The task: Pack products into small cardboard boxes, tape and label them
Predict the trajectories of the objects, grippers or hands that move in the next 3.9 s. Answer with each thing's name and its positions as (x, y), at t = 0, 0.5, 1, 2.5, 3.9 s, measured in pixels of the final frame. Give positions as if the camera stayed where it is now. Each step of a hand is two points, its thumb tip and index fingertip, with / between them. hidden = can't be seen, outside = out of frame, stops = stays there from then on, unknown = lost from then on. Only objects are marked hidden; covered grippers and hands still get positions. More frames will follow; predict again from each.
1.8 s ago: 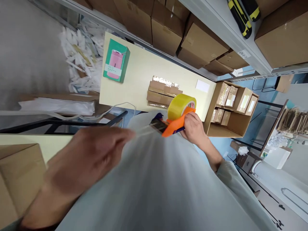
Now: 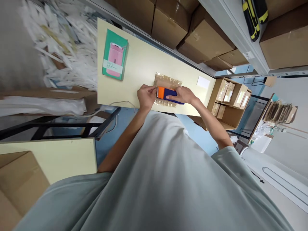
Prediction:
orange and blue tape dispenser: (169, 95) (176, 96) (199, 104) (207, 31) hidden
small brown cardboard box: (167, 88) (166, 91) (170, 93) (192, 105) (177, 95)
left hand: (156, 88)/(157, 87) (152, 88)/(152, 88) (156, 89)/(156, 88) (219, 60)/(228, 49) (169, 93)/(156, 83)
right hand: (165, 97)/(175, 98) (176, 99)/(181, 99) (201, 108)/(206, 111) (217, 52)/(219, 40) (180, 94)/(186, 93)

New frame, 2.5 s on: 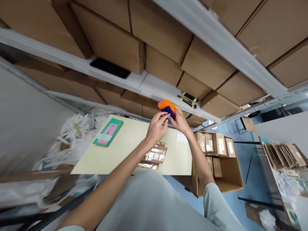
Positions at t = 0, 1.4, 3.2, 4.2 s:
orange and blue tape dispenser: (168, 109) hidden hidden (161, 90)
small brown cardboard box: (154, 155) (154, 152) (142, 151) (151, 150)
left hand: (167, 120)/(172, 114) (150, 152)/(140, 146) (127, 154)/(128, 153) (130, 159)/(129, 157)
right hand: (169, 117)/(171, 112) (160, 151)/(168, 149) (159, 155)/(160, 154) (165, 152)/(167, 155)

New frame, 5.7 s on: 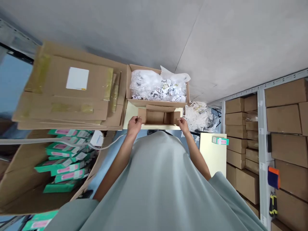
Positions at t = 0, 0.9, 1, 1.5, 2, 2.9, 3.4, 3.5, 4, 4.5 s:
small brown cardboard box: (159, 117) (160, 115) (160, 115) (160, 115) (160, 115) (158, 118) (159, 116) (159, 116) (176, 125) (208, 149)
clear bubble wrap piece: hidden (143, 89) (143, 88) (142, 87) (156, 110) (158, 119) (159, 116) (159, 116) (174, 125) (207, 150)
right hand: (176, 117)/(177, 120) (148, 101)/(147, 92) (146, 101)/(144, 92) (150, 102)/(160, 81) (168, 112)/(163, 112) (163, 119)/(162, 119) (173, 119)/(175, 118) (173, 120)/(175, 121) (188, 135)/(186, 136) (208, 163)/(205, 164)

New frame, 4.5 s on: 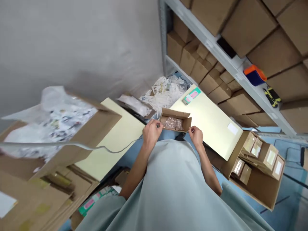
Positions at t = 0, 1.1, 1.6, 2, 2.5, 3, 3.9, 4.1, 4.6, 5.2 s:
small brown cardboard box: (175, 121) (206, 116) (206, 117) (206, 120) (205, 119) (206, 119) (204, 121) (204, 121) (207, 121) (195, 121)
green and pink product box: (192, 96) (192, 95) (213, 98) (209, 116) (207, 118) (208, 121) (206, 122) (205, 122) (207, 121) (194, 121)
clear bubble wrap piece: (173, 123) (211, 116) (211, 116) (211, 116) hidden hidden hidden hidden hidden hidden
left hand: (159, 124)/(160, 125) (191, 105)/(187, 96) (205, 108)/(203, 98) (200, 118)/(204, 112) (198, 117)/(204, 113) (200, 120)/(206, 115) (198, 121)/(202, 118) (198, 120)/(200, 119) (198, 115)/(198, 111) (179, 120)/(179, 120)
right hand: (190, 128)/(189, 131) (220, 129)/(217, 131) (213, 122)/(211, 121) (213, 127)/(218, 122) (212, 127)/(213, 119) (214, 129)/(216, 122) (211, 129)/(212, 125) (211, 128)/(211, 125) (218, 129)/(219, 129) (208, 126)/(208, 128)

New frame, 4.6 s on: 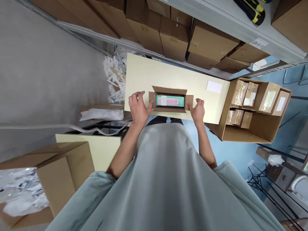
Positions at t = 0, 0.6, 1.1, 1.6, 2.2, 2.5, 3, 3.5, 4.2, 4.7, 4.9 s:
small brown cardboard box: (170, 101) (148, 116) (80, 182) (66, 201) (47, 216) (47, 216) (47, 216) (47, 216) (70, 195) (76, 192) (85, 183)
green and pink product box: (170, 101) (147, 116) (83, 182) (69, 200) (50, 214) (50, 214) (50, 214) (50, 214) (74, 192) (81, 188) (89, 179)
crumpled white paper ball: hidden hidden hidden hidden hidden hidden (24, 220) (33, 228) (77, 194) (81, 192) (87, 185)
crumpled white paper ball: hidden hidden hidden hidden hidden hidden (10, 214) (62, 191) (74, 188) (82, 184) (92, 177)
left hand: (152, 101)/(149, 95) (127, 125)/(129, 124) (79, 193)/(83, 190) (79, 205)/(82, 202) (26, 218)/(21, 214) (39, 199)/(34, 195) (15, 230)/(10, 226) outside (77, 202)/(73, 202) (83, 202)/(89, 200) (86, 195)/(90, 193)
right hand: (189, 103)/(192, 100) (169, 111)/(171, 112) (96, 159)/(104, 156) (73, 174)/(79, 173) (2, 205)/(10, 197) (24, 206)/(25, 196) (1, 217)/(11, 209) (56, 193)/(60, 188) (69, 181)/(70, 176) (79, 175)/(87, 172) (95, 169)/(101, 166)

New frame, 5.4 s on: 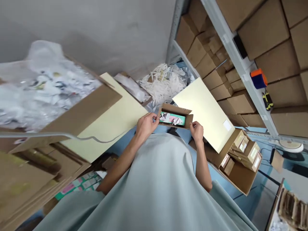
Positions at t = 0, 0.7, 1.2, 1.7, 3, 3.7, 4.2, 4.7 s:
small brown cardboard box: (174, 117) (212, 113) (209, 107) (207, 107) (209, 108) (208, 108) (206, 108) (211, 105)
green and pink product box: (172, 119) (208, 114) (205, 109) (205, 109) (205, 109) hidden hidden hidden
crumpled white paper ball: (165, 117) (206, 110) (203, 103) (203, 108) hidden hidden hidden hidden
crumpled white paper ball: (176, 121) (211, 116) (206, 111) (206, 112) (206, 114) hidden hidden hidden
left hand: (158, 119)/(158, 120) (200, 107)/(199, 108) (199, 105)/(198, 104) (201, 111)/(202, 111) (203, 111)/(201, 108) (200, 103)/(199, 103) (203, 105)/(199, 103) (226, 92)/(225, 94)
right hand: (191, 123)/(190, 126) (218, 123)/(217, 126) (212, 116)/(211, 117) (204, 114)/(203, 111) (207, 117)/(207, 115) (211, 116)/(209, 116) (209, 117)/(208, 116) (235, 96)/(233, 98)

